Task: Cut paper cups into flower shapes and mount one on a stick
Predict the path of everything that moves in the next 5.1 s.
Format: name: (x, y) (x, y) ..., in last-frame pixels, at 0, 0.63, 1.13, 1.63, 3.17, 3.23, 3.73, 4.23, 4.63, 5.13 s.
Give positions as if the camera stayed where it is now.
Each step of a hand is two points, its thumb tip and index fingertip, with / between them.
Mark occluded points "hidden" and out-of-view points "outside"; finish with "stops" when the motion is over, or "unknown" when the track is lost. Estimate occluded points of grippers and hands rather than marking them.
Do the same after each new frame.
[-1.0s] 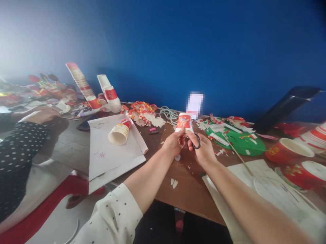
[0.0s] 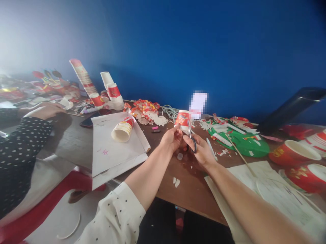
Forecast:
left hand: (178, 124)/(178, 126) (180, 124)/(179, 126) (180, 124)/(180, 126) (180, 124)/(179, 126) (187, 126)/(186, 131) (185, 126)/(185, 131) (178, 124)/(178, 124) stops
right hand: (185, 137)/(185, 140) (180, 141)/(182, 141) (181, 142)/(183, 142) (181, 141)/(183, 143) (191, 133)/(193, 140) (191, 133)/(193, 140) (189, 134)/(191, 138) (184, 137)/(186, 136) (179, 142)/(182, 142) (181, 141)/(183, 141)

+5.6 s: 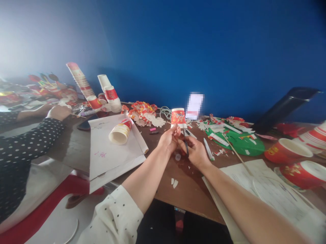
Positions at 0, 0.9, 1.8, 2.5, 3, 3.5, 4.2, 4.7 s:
red and white paper cup: (178, 117) (184, 121) (185, 122) (185, 123) (183, 121) (177, 117) (178, 118) (180, 118)
black-handled scissors: (185, 140) (188, 138) (191, 136) (193, 135) (194, 136) (183, 141) (186, 141) (187, 140)
left hand: (176, 125)/(176, 126) (181, 127)/(182, 134) (184, 126)/(186, 135) (184, 127)/(182, 134) (176, 127)/(177, 127) (176, 126)/(175, 126) (177, 125)/(177, 128) (179, 125)/(180, 129)
right hand: (178, 142)/(180, 144) (182, 138)/(184, 139) (185, 137)/(185, 137) (187, 133)/(190, 140) (187, 135)/(188, 138) (176, 144)/(181, 143) (179, 142)/(182, 141) (180, 141)/(184, 141)

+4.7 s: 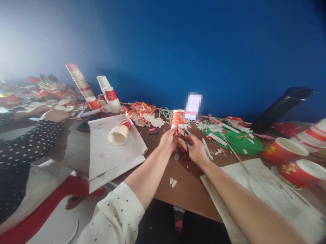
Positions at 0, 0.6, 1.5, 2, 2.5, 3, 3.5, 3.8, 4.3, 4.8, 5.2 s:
red and white paper cup: (179, 119) (183, 116) (185, 118) (185, 120) (185, 120) (188, 121) (188, 121) (188, 121) (186, 121) (180, 116) (183, 118)
black-handled scissors: (185, 140) (188, 136) (188, 137) (190, 136) (190, 136) (194, 134) (195, 134) (197, 132) (196, 133) (187, 138) (188, 139)
right hand: (179, 141)/(182, 141) (182, 136)/(187, 138) (182, 136)/(187, 140) (184, 136)/(187, 137) (185, 136)/(188, 138) (187, 133)/(190, 134) (188, 132)/(191, 133) (190, 130)/(194, 135) (189, 131)/(193, 135) (182, 140)/(186, 141) (182, 140)/(186, 141)

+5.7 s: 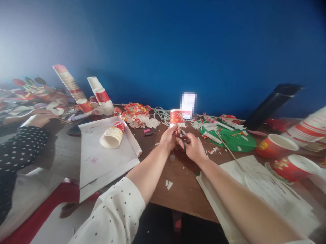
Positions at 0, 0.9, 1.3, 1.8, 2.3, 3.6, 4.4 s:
black-handled scissors: (183, 138) (183, 138) (184, 137) (184, 136) (186, 135) (188, 133) (181, 139)
left hand: (176, 125)/(176, 127) (177, 125)/(179, 129) (179, 126)/(182, 132) (180, 126)/(182, 132) (181, 127)/(183, 131) (176, 126)/(176, 128) (173, 123)/(173, 125)
right hand: (178, 140)/(182, 141) (177, 140)/(182, 141) (178, 137)/(182, 139) (179, 135)/(183, 138) (181, 135)/(183, 135) (181, 131)/(186, 135) (175, 141)/(180, 141)

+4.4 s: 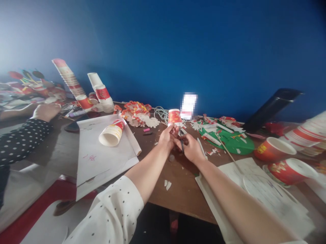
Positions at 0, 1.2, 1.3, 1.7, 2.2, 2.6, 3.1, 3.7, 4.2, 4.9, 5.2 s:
red and white paper cup: (174, 117) (176, 117) (176, 117) (176, 117) (179, 119) (181, 120) (181, 120) (181, 120) (180, 121) (175, 117) (174, 117)
black-handled scissors: (181, 140) (181, 139) (181, 138) (181, 138) (183, 137) (186, 135) (186, 134) (187, 133) (186, 134) (181, 138) (180, 138)
left hand: (173, 123)/(173, 125) (176, 123)/(176, 127) (175, 123)/(176, 127) (175, 123)/(176, 127) (178, 125)/(180, 134) (180, 126)/(182, 131) (180, 126)/(181, 132) (178, 125)/(180, 130) (175, 124)/(175, 128) (172, 122)/(172, 125) (172, 123)/(173, 126)
right hand: (175, 141)/(180, 141) (176, 141)/(179, 141) (177, 142)/(179, 141) (177, 141)/(180, 142) (178, 137)/(182, 139) (180, 136)/(182, 136) (180, 133)/(183, 134) (180, 132)/(183, 134) (181, 133)/(183, 135) (175, 142)/(178, 140) (175, 142)/(177, 140)

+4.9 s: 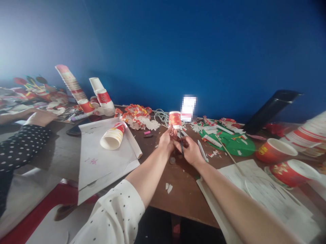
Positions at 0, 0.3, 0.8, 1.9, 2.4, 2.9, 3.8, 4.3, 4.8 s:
red and white paper cup: (175, 120) (174, 120) (176, 120) (179, 122) (179, 122) (181, 123) (181, 124) (178, 122) (177, 121)
black-handled scissors: (181, 140) (180, 140) (182, 140) (184, 139) (184, 139) (185, 136) (187, 135) (184, 138) (181, 140)
left hand: (172, 124)/(172, 128) (172, 125)/(174, 128) (174, 125)/(176, 129) (177, 127)/(179, 134) (177, 128)/(181, 134) (179, 128)/(179, 134) (178, 128)/(179, 133) (175, 127)/(175, 130) unknown
right hand: (176, 144)/(178, 142) (176, 145)/(178, 143) (177, 143)/(180, 144) (178, 140)/(181, 141) (178, 139)/(182, 141) (179, 137)/(183, 139) (181, 133)/(184, 138) (178, 138)/(181, 139) (176, 143)/(179, 143)

